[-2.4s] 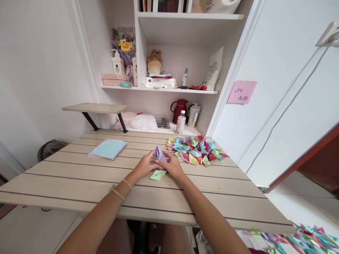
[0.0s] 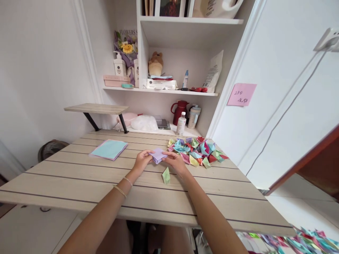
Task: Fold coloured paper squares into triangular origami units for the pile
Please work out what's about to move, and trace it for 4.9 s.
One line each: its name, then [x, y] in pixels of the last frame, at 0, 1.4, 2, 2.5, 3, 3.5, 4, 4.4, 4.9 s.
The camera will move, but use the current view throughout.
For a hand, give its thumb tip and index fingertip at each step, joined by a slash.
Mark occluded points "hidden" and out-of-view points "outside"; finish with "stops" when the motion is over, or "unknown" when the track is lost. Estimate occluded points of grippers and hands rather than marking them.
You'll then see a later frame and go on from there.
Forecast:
purple origami paper: [158, 156] [158, 157] [159, 158] [160, 158] [159, 161] [158, 156] [157, 158] [161, 159] [159, 165]
left hand: [155, 157]/[155, 154] [158, 157]/[158, 160] [160, 161]/[160, 162] [158, 160]/[157, 156] [157, 159]/[156, 156] [159, 160]/[158, 156] [159, 159]/[160, 157] [160, 161]/[159, 153] [160, 162]/[161, 161]
right hand: [164, 160]/[162, 154] [163, 159]/[160, 160] [163, 161]/[161, 156] [164, 160]/[161, 156] [164, 158]/[162, 156] [163, 159]/[160, 156] stops

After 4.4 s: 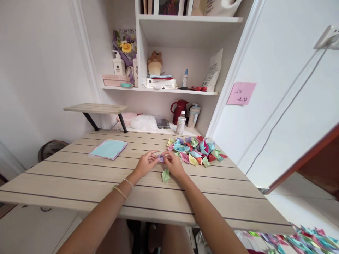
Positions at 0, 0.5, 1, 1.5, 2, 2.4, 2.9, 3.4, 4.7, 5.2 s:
purple origami paper: [160, 159] [159, 164] [157, 165] [157, 165] [158, 158] [157, 160] [155, 155] [154, 153] hidden hidden
light blue origami paper: [109, 148] [109, 148] [109, 148] [109, 148] [109, 148] [109, 148] [109, 148] [109, 148] [115, 144] [162, 148]
left hand: [159, 160]/[159, 153] [159, 162]/[160, 161] [159, 162]/[159, 163] [158, 160]/[158, 162] [157, 157]/[157, 152] [157, 157]/[156, 156] [155, 155]/[156, 152] [152, 151]/[155, 149] [121, 145]/[122, 146] [152, 154]/[150, 155]
right hand: [165, 159]/[161, 157] [162, 160]/[160, 158] [162, 161]/[161, 163] [162, 164]/[160, 164] [163, 160]/[161, 160] [160, 159]/[160, 159] [158, 162]/[161, 156] [160, 161]/[157, 156] [168, 156]/[168, 148] [167, 155]/[166, 153]

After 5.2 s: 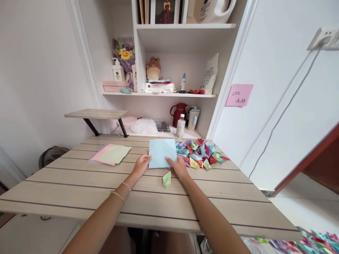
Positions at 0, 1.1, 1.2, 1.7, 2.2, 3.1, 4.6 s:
light blue origami paper: [162, 152] [159, 158] [160, 155] [154, 155] [160, 158] [162, 154] [163, 162]
left hand: [152, 158]/[151, 159] [152, 159]/[151, 157] [151, 158]/[151, 155] [152, 155]/[154, 152] [160, 163]/[159, 154] [159, 160]/[160, 161] [162, 164]/[162, 155]
right hand: [168, 159]/[167, 157] [169, 158]/[169, 158] [171, 157]/[170, 156] [167, 164]/[161, 157] [163, 166]/[163, 165] [168, 159]/[166, 161] [165, 162]/[163, 156]

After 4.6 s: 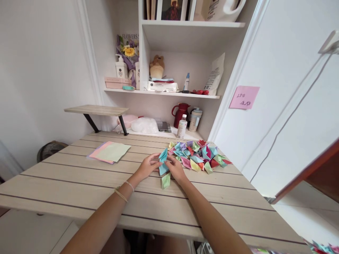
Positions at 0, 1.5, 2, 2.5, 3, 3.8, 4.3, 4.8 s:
left hand: [162, 164]/[161, 155] [159, 163]/[159, 159] [157, 159]/[157, 158] [161, 166]/[160, 159] [159, 160]/[160, 157] stops

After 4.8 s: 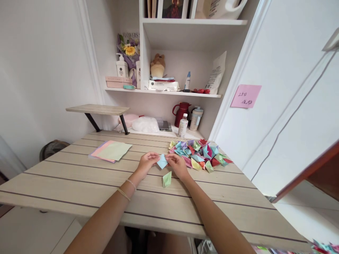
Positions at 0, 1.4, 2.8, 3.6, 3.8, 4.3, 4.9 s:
light blue origami paper: [162, 162] [163, 162] [160, 166] [163, 161] [162, 161] [162, 159] [185, 149]
left hand: [160, 159]/[158, 155] [161, 158]/[160, 158] [163, 163]/[164, 167] [162, 161]/[162, 157] [162, 162]/[161, 159] [162, 161]/[162, 154] [147, 155]/[144, 146]
right hand: [167, 160]/[165, 157] [165, 165]/[162, 159] [166, 165]/[164, 167] [167, 161]/[165, 162] [166, 162]/[164, 163] [168, 158]/[166, 157] [181, 152]/[182, 148]

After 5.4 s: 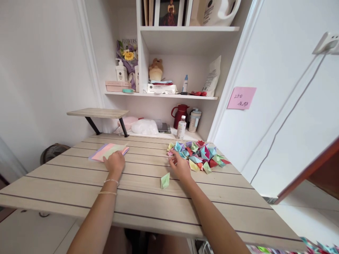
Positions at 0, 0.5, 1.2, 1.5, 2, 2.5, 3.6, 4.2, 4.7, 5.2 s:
pale green paper square: [114, 150] [156, 166] [161, 152] [160, 153] [162, 154] [155, 155] [155, 155] [155, 155] [156, 154] [161, 160]
left hand: [124, 151]/[124, 155] [151, 155]/[151, 156] [152, 156]/[150, 159] [150, 154]/[146, 157] [156, 158]/[156, 152] [154, 158]/[153, 152] [156, 159]/[149, 150] [155, 157]/[154, 153] [161, 164]/[160, 159] [160, 163]/[160, 157]
right hand: [171, 161]/[171, 152] [166, 162]/[166, 162] [173, 155]/[174, 159] [172, 156]/[175, 156] [168, 161]/[168, 151] [165, 167]/[166, 152] [165, 167]/[161, 163] [163, 166]/[165, 165] [167, 161]/[169, 157] [165, 166]/[164, 160]

